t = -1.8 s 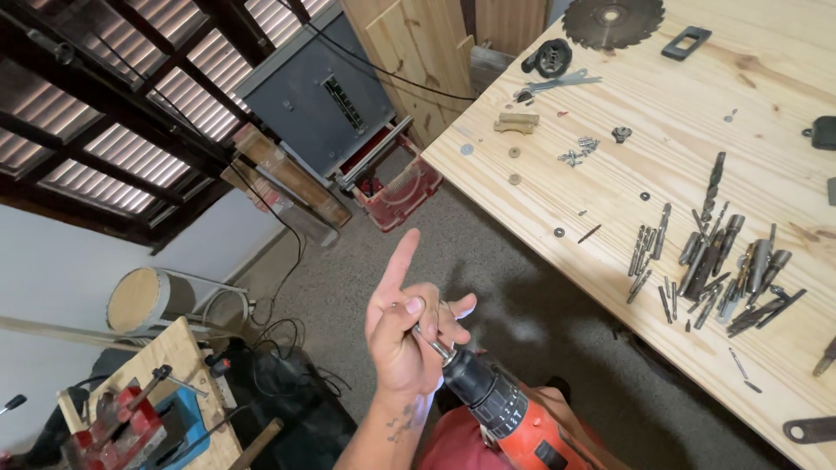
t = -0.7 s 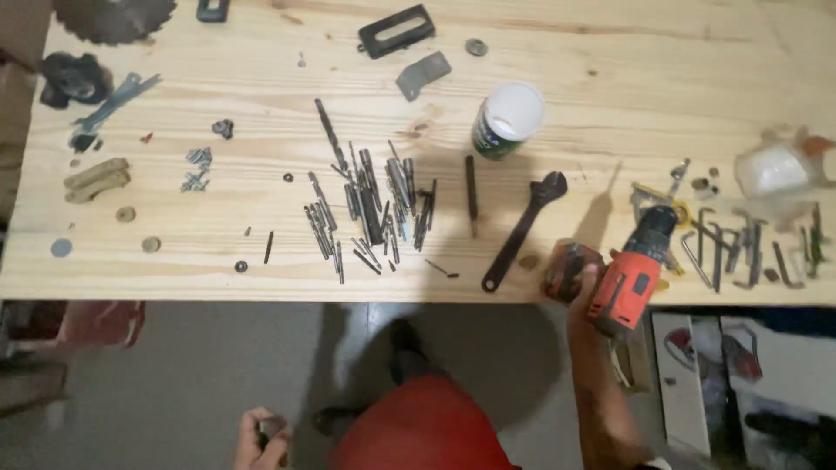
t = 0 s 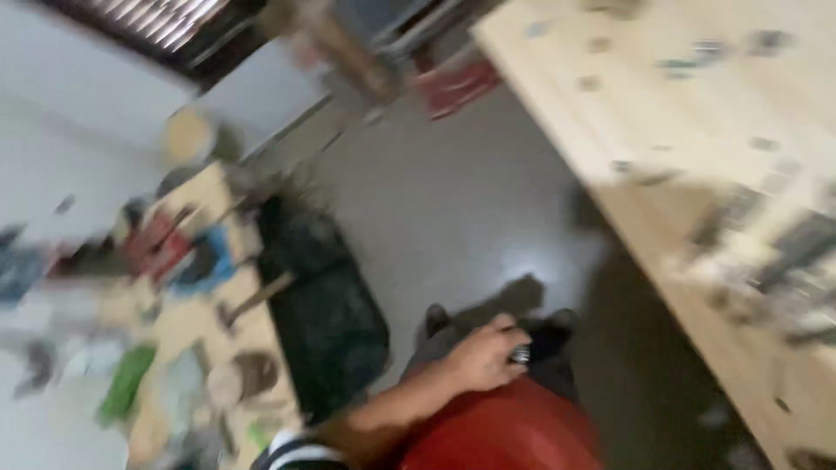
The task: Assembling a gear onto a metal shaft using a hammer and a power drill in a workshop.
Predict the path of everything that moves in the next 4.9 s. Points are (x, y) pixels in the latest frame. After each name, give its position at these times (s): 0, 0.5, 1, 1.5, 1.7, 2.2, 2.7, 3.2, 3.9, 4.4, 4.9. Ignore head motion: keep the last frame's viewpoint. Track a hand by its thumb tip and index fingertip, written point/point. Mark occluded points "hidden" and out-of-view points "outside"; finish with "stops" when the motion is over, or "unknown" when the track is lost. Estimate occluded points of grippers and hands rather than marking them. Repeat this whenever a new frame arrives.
small dark metal gear: (520, 354) (495, 383) (440, 371) (382, 325) (317, 298) (280, 240) (276, 239) (230, 279) (210, 314) (221, 330) (235, 335)
silver metal shaft: hidden (185, 393) (203, 384) (187, 384) (171, 380) (190, 304) (145, 299) (84, 339) (113, 364) (66, 385) (73, 394)
left hand: (521, 371)/(525, 351) (425, 397)/(427, 373) (225, 373)/(223, 382) (214, 388)/(215, 390) (203, 393)/(216, 389) (255, 329)/(250, 306) (229, 327)/(221, 294) (196, 343)/(186, 325) (206, 377)/(201, 340) (179, 387)/(172, 361) (183, 398)/(183, 370)
right hand: (721, 402)/(714, 369) (486, 391)/(487, 378) (435, 384)/(435, 366) (378, 327)/(383, 315) (316, 304)/(326, 288) (278, 255)/(281, 229) (273, 242)/(278, 228) (225, 296)/(235, 267) (207, 348)/(205, 309) (222, 362)/(209, 315) (235, 361)/(222, 331)

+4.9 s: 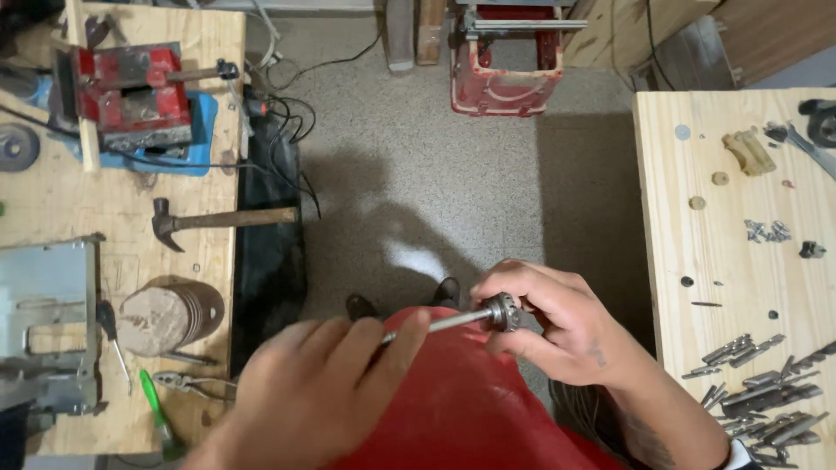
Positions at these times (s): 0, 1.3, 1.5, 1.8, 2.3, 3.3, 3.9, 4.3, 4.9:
small dark metal gear: (504, 312) (497, 329) (506, 343) (532, 361) (517, 329) (487, 303) (474, 292) (510, 290) (547, 281)
silver metal shaft: (418, 330) (411, 352) (415, 368) (437, 376) (429, 345) (405, 321) (408, 319) (435, 332) (463, 323)
left hand: (396, 351)/(422, 320) (415, 364)/(405, 349) (423, 376)/(416, 390) (443, 386)/(419, 402) (446, 357)/(404, 352) (422, 333)/(382, 349) (398, 349)/(392, 330) (435, 353)/(423, 354) (450, 340)/(442, 339)
right hand: (485, 338)/(478, 295) (487, 371)/(476, 307) (497, 367)/(488, 305) (497, 391)/(514, 343) (478, 347)/(491, 324) (452, 319)/(466, 307) (471, 317)/(461, 300) (511, 319)/(499, 298) (554, 309)/(529, 291)

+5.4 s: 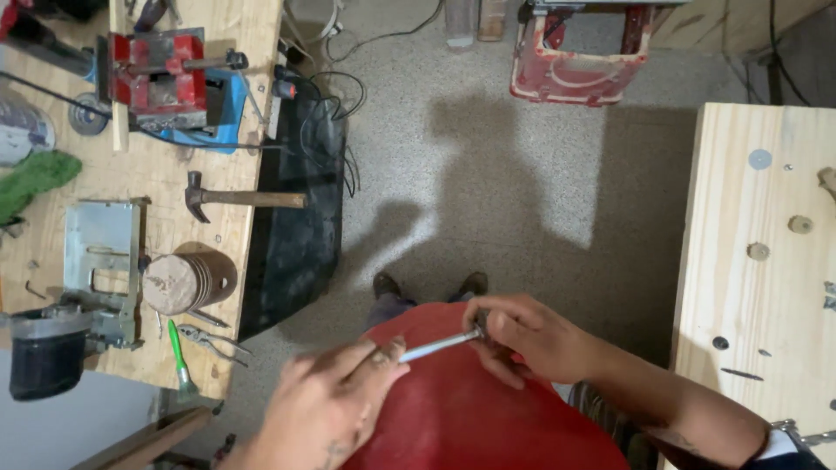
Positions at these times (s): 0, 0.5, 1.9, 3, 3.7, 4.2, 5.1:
small dark metal gear: (482, 326) (502, 337) (514, 327) (509, 323) (497, 304) (503, 332) hidden
silver metal shaft: (405, 356) (417, 368) (427, 365) (420, 358) (411, 339) (422, 356) (486, 407)
left hand: (402, 374)/(402, 347) (414, 381)/(413, 378) (424, 375)/(404, 397) (417, 370)/(390, 392) (426, 360)/(408, 333) (427, 364)/(410, 357) (479, 419)/(471, 446)
right hand: (490, 323)/(469, 348) (506, 357)/(473, 332) (516, 354)/(492, 313) (510, 349)/(487, 315) (501, 335)/(474, 290) (509, 339)/(491, 323) (527, 398)/(510, 376)

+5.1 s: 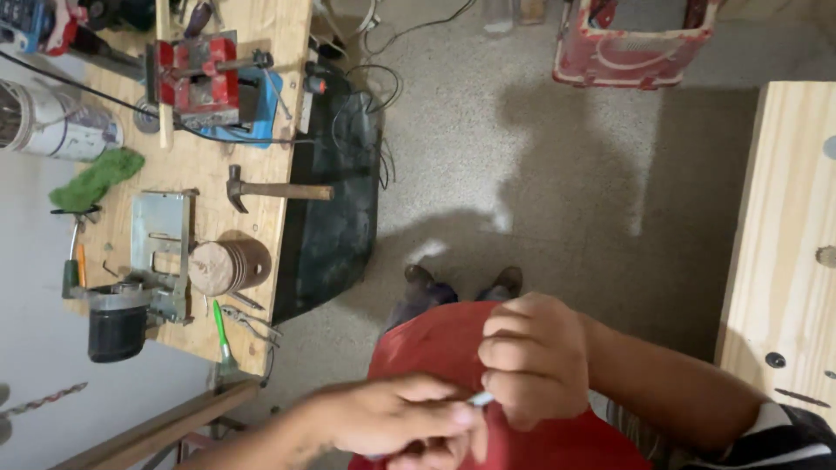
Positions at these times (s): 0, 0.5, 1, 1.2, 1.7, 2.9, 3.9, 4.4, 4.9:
small dark metal gear: hidden hidden (487, 284) (481, 294) (475, 332) (439, 327) (437, 306) (378, 339) outside
silver metal shaft: (470, 403) (416, 300) (419, 333) (418, 346) (424, 383) (379, 355) (384, 340) (334, 364) outside
left hand: (466, 415)/(459, 441) (409, 313)/(391, 320) (421, 341)/(427, 313) (424, 358)/(428, 325) (429, 373)/(430, 364) (377, 350)/(376, 337) (398, 355)/(385, 325) (329, 394)/(345, 368) (188, 446)/(220, 438)
right hand: (503, 399)/(496, 374) (445, 265)/(464, 290) (493, 246)/(472, 294) (495, 268)/(466, 316) (495, 341)/(458, 319) (453, 342)/(426, 312) (438, 302)/(433, 298) (359, 359)/(356, 335) outside

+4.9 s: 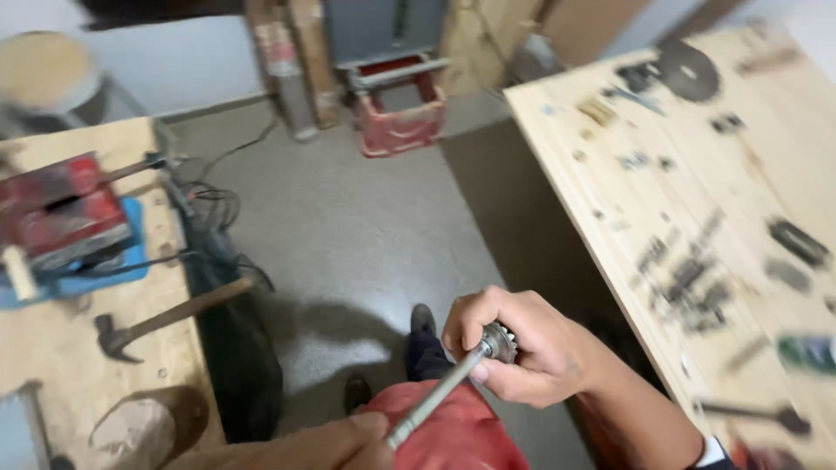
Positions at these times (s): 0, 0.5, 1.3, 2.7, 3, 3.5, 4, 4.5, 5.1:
small dark metal gear: (498, 343) outside outside outside outside outside outside outside outside
silver metal shaft: (423, 409) outside (420, 458) outside (485, 455) (475, 460) (468, 469) (468, 462) (480, 467)
left hand: (380, 400)/(399, 380) outside (282, 361)/(342, 443) outside/(492, 468) outside/(494, 443) (508, 466)/(485, 442) outside/(477, 451) (505, 469)/(477, 444) outside/(487, 448)
right hand: (474, 367)/(473, 346) outside/(457, 469) outside outside outside outside outside outside outside

